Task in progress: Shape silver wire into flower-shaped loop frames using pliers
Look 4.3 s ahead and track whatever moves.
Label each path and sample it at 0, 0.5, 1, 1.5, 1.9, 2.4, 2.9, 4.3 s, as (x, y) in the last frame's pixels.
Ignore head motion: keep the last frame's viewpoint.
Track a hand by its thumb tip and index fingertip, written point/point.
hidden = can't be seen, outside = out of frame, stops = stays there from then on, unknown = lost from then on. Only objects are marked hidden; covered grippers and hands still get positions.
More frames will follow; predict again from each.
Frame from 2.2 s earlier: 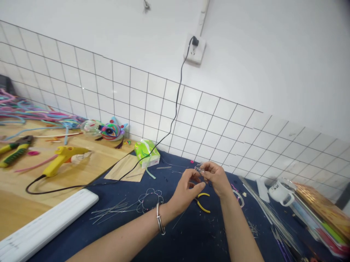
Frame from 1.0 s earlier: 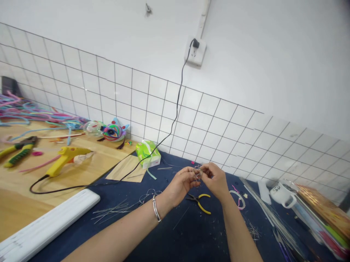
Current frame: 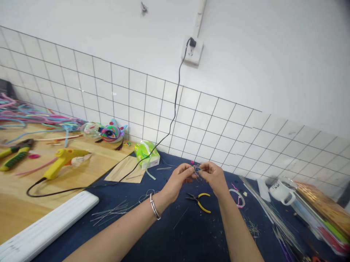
left hand: (193, 169)/(194, 171) (190, 173)/(198, 174) (187, 176)/(192, 173) (189, 170)/(193, 172) (190, 169)/(192, 171) (194, 174)/(196, 174) stops
right hand: (201, 171)/(200, 168) (202, 172)/(200, 168) (201, 172)/(198, 169) (202, 171)/(201, 169) (202, 172)/(201, 169) (207, 167)/(206, 166) (207, 167)/(206, 165) (209, 165)/(209, 164)

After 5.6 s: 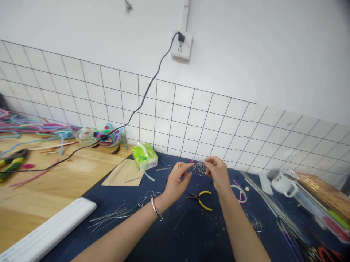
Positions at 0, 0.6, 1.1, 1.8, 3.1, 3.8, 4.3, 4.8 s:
small tangled silver wire frame: (200, 169) (192, 169) (185, 165) (195, 187) (195, 190) (196, 189) (189, 178) (188, 184)
left hand: (190, 174)/(194, 165) (193, 180)/(193, 173) (182, 165)/(182, 166) (198, 184)/(194, 185) (195, 189)/(197, 180) (192, 189)/(201, 186) (188, 178)/(188, 176) (187, 178)/(187, 175)
right hand: (206, 163)/(206, 161) (197, 166)/(197, 165) (194, 168)/(192, 168) (197, 192)/(197, 180) (200, 195)/(196, 191) (201, 194)/(197, 194) (202, 191)/(201, 182) (190, 211)/(184, 210)

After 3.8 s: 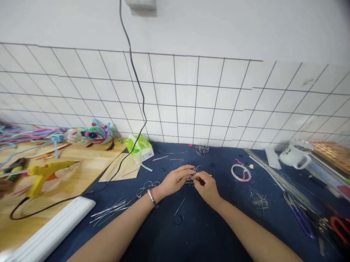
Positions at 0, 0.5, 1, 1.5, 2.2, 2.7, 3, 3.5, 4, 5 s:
small tangled silver wire frame: (192, 176) (184, 165) (185, 171) (221, 161) (220, 161) (179, 158) (174, 164) stops
left hand: (187, 177)/(197, 172) (182, 165)/(183, 163) (183, 165)/(184, 161) (214, 156)/(215, 151) (217, 159)/(216, 159) (172, 156)/(173, 158) (162, 165)/(166, 162) (138, 188)/(138, 188) (144, 189)/(140, 189) (144, 194)/(149, 185)
right hand: (198, 180)/(194, 181) (198, 177)/(197, 168) (187, 198)/(181, 197) (187, 199)/(182, 197) (186, 197)/(183, 195) (185, 194)/(182, 195) (186, 194)/(181, 194) (185, 193)/(180, 191) (185, 191)/(180, 190) (156, 185)/(157, 187)

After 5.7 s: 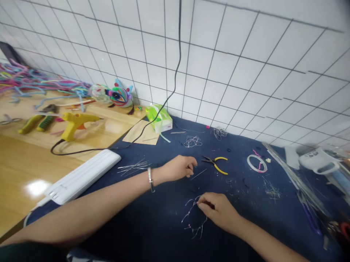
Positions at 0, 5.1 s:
left hand: (191, 172)/(197, 168) (131, 163)/(132, 164)

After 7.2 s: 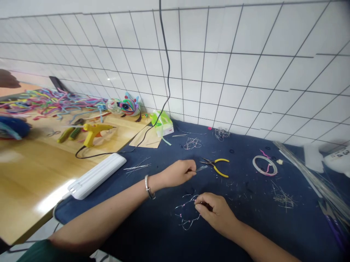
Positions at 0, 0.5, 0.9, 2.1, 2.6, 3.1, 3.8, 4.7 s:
bundle of short straight silver wires: (200, 169) (175, 168) (175, 167) (207, 184) (212, 177) (211, 181) stops
loose straight silver wire pieces: (137, 166) (137, 166) (137, 166) (137, 166) (137, 166) (139, 163) (141, 144) (143, 151)
left hand: (194, 173)/(193, 175) (173, 172)/(175, 173) (173, 173)/(174, 175) (205, 187)/(203, 194) (196, 180)/(200, 178) (132, 168)/(132, 165) (135, 151)/(138, 151) (136, 155)/(138, 154)
right hand: (200, 205)/(196, 207) (198, 205)/(195, 208) (198, 205)/(195, 208) (210, 183)/(205, 183) (211, 178)/(209, 177) (208, 182)/(207, 180) stops

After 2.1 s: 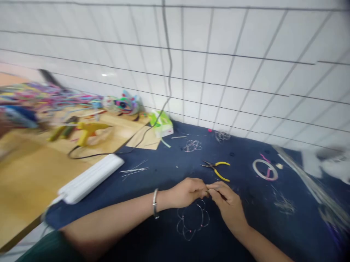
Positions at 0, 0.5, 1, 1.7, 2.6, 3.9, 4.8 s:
bundle of short straight silver wires: (208, 190) (213, 182) (211, 186) (210, 187) (209, 187) (152, 172) (152, 172)
loose straight silver wire pieces: (135, 170) (135, 170) (137, 167) (138, 146) (141, 153) hidden (134, 160)
left hand: (207, 193)/(204, 200) (198, 186)/(202, 183) (129, 172)/(129, 168) (133, 153)/(135, 153) (133, 158)/(135, 156) (146, 163)/(143, 165) (170, 194)/(168, 191)
right hand: (212, 190)/(207, 189) (213, 183)/(210, 182) (209, 187)/(208, 185) (208, 187)/(207, 185) (209, 185)/(207, 186) (165, 168)/(165, 169) (197, 211)/(196, 202)

